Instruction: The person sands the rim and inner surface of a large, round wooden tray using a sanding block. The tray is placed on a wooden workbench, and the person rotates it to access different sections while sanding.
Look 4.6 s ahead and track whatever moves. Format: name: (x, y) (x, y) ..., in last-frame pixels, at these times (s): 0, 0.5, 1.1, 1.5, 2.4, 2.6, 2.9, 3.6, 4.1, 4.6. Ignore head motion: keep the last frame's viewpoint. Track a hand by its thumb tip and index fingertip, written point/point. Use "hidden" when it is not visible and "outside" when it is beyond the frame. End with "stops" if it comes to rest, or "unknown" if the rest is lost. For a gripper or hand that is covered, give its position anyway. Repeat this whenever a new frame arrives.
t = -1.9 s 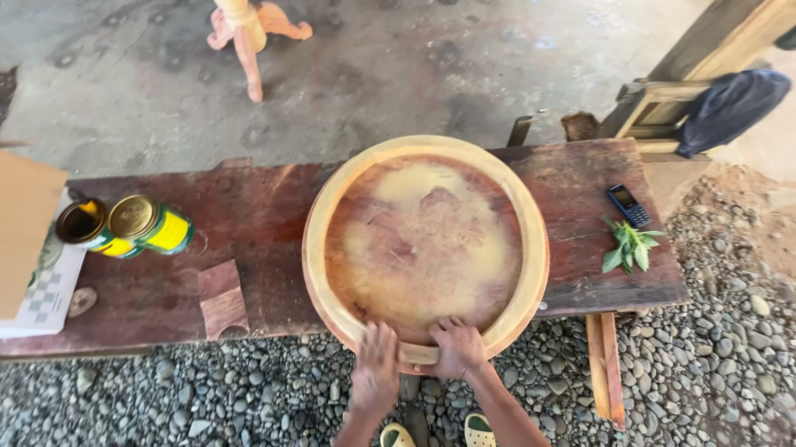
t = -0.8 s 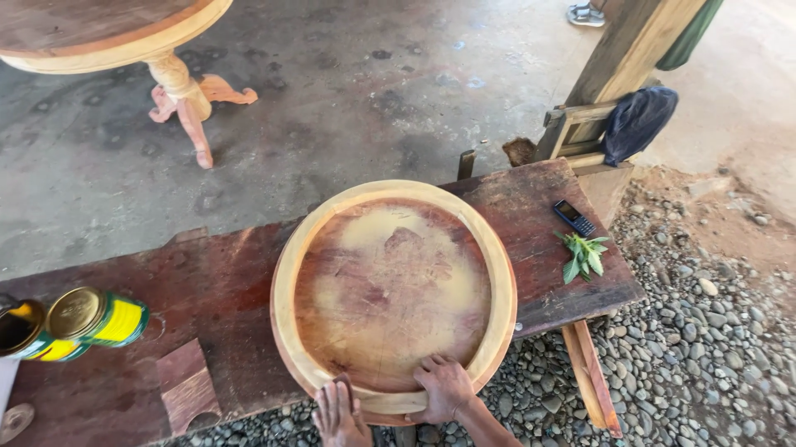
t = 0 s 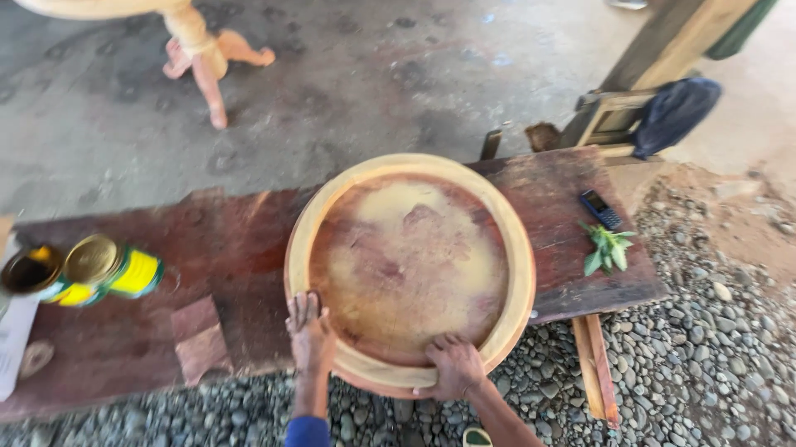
small piece of reddish-brown sandpaper: (311, 299) (303, 275) (307, 274) (316, 312) (318, 349) (331, 366) (297, 316) (338, 356) (332, 360) (316, 331)
left hand: (326, 310)/(314, 296) (312, 283)/(302, 268) (316, 286)/(310, 271) (325, 327)/(317, 307) (324, 349)/(315, 342) (343, 370)/(321, 356) (301, 319)/(313, 327) (356, 365)/(335, 354) (340, 361)/(325, 352) (325, 333)/(305, 322)

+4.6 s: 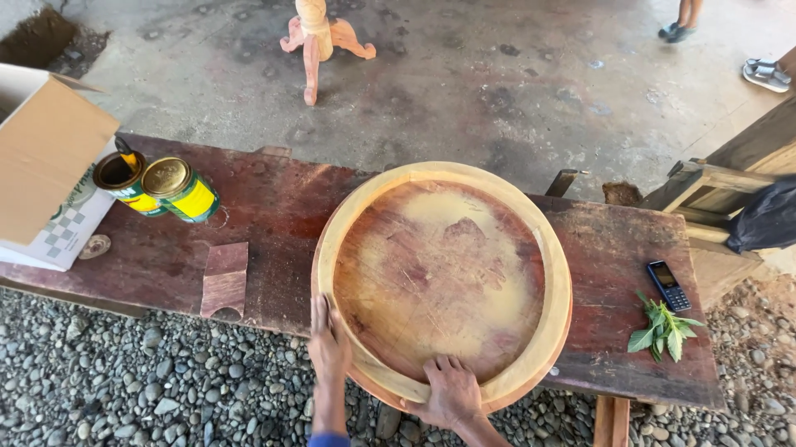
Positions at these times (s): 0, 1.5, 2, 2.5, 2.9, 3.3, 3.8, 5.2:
small piece of reddish-brown sandpaper: (326, 307) (319, 295) (322, 312) (329, 323) (321, 269) (320, 267) (315, 320) (327, 256)
left hand: (332, 311)/(319, 296) (324, 304)/(312, 288) (328, 324)/(321, 305) (331, 335)/(328, 315) (327, 279)/(321, 256) (323, 277)/(321, 258) (323, 327)/(311, 310) (334, 268)/(327, 244)

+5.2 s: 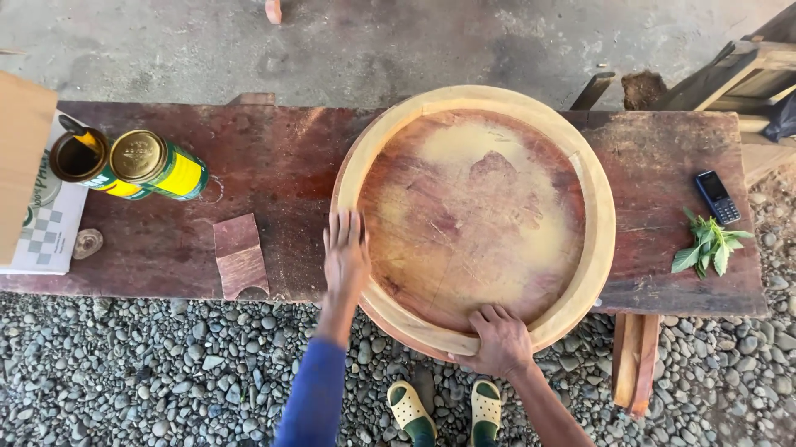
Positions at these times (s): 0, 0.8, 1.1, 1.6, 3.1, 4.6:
small piece of reddish-brown sandpaper: (356, 220) (375, 296) (352, 250) (344, 230) (348, 215) (408, 293)
left hand: (365, 232)/(353, 207) (383, 312)/(375, 289) (360, 265)/(348, 245) (350, 244)/(339, 226) (353, 229)/(348, 203) (391, 311)/(430, 301)
right hand: (452, 358)/(473, 323) (452, 359)/(474, 324) (453, 356)/(475, 327) (451, 350)/(472, 319) (456, 355)/(470, 317) (521, 337)/(539, 297)

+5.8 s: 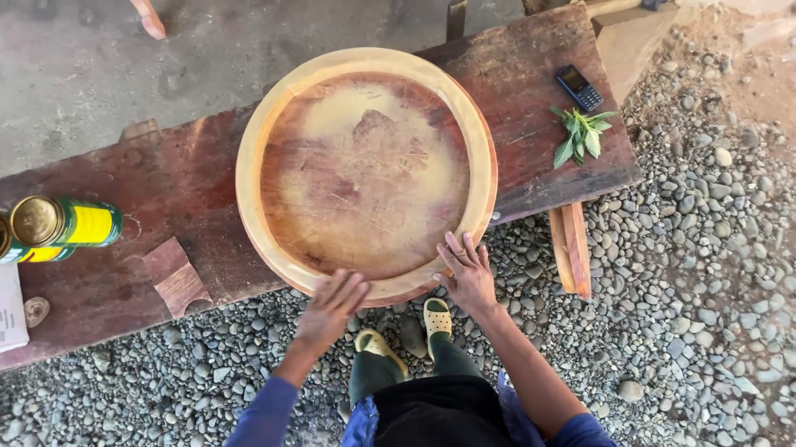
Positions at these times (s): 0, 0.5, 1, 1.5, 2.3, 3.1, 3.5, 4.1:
small piece of reddish-brown sandpaper: (352, 282) (415, 274) (380, 273) (333, 282) (409, 290) (364, 290) (396, 289) (386, 307)
left hand: (338, 303)/(366, 284) (413, 297)/(429, 277) (372, 288)/(394, 281) (332, 302)/(343, 290) (407, 309)/(416, 290) (365, 301)/(379, 293) (396, 301)/(405, 287) (389, 334)/(398, 314)
right hand: (437, 277)/(440, 246) (454, 276)/(488, 254) (397, 359)/(410, 354) (410, 321)/(421, 312) (412, 303)/(410, 295) (415, 302)/(414, 294) stops

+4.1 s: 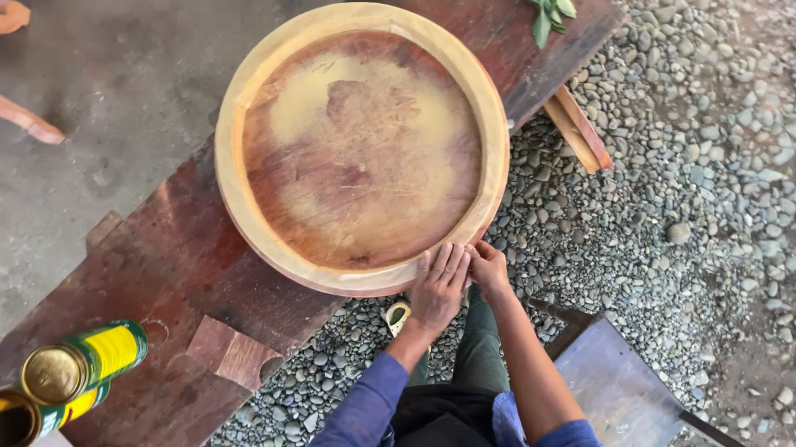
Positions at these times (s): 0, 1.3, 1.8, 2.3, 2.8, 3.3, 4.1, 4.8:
small piece of reddish-brown sandpaper: (449, 253) (296, 262) (310, 266) (321, 275) (308, 266) (291, 246) (302, 256) (263, 199)
left hand: (466, 278)/(466, 253) (310, 267)/(297, 252) (324, 272)/(313, 259) (334, 282)/(319, 266) (322, 278)/(307, 263) (306, 249)/(291, 236) (319, 263)/(304, 251) (279, 211)/(266, 200)
right hand: (468, 243)/(463, 238) (473, 246)/(467, 245) (475, 252)/(470, 252) (444, 236)/(470, 207) (449, 235)/(464, 212) (457, 234)/(466, 216) (461, 235)/(467, 216) (455, 231)/(462, 214)

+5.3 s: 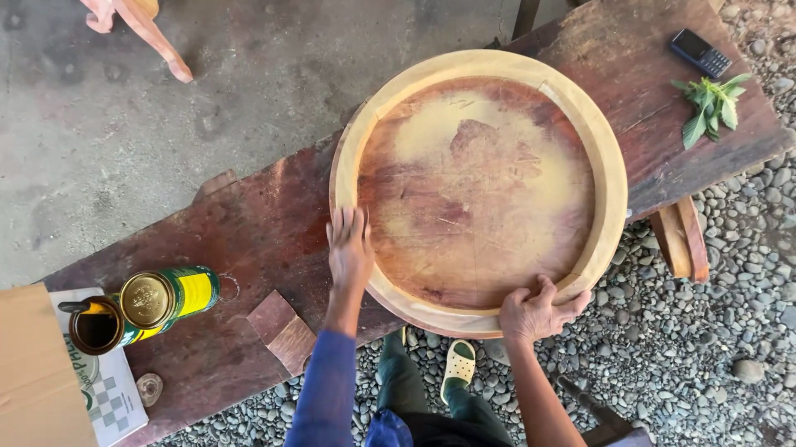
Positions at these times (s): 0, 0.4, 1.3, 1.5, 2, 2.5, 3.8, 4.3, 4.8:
small piece of reddish-brown sandpaper: (357, 216) (352, 232) (386, 129) (354, 176) (380, 114) (443, 76) (357, 219) (414, 280) (493, 316)
left hand: (368, 227)/(360, 208) (358, 245)/(354, 225) (389, 150)/(388, 128) (352, 194)/(358, 173) (382, 135)/(390, 114) (439, 93)/(450, 75) (367, 240)/(365, 215) (426, 306)/(413, 276) (513, 338)/(501, 306)
right hand: (529, 291)/(539, 278) (536, 304)/(544, 286) (544, 311)/(549, 291) (542, 309)/(545, 291) (539, 308)/(541, 289) (532, 303)/(536, 284) (544, 298)/(548, 280) (537, 286)/(547, 271) (537, 296)/(554, 270)

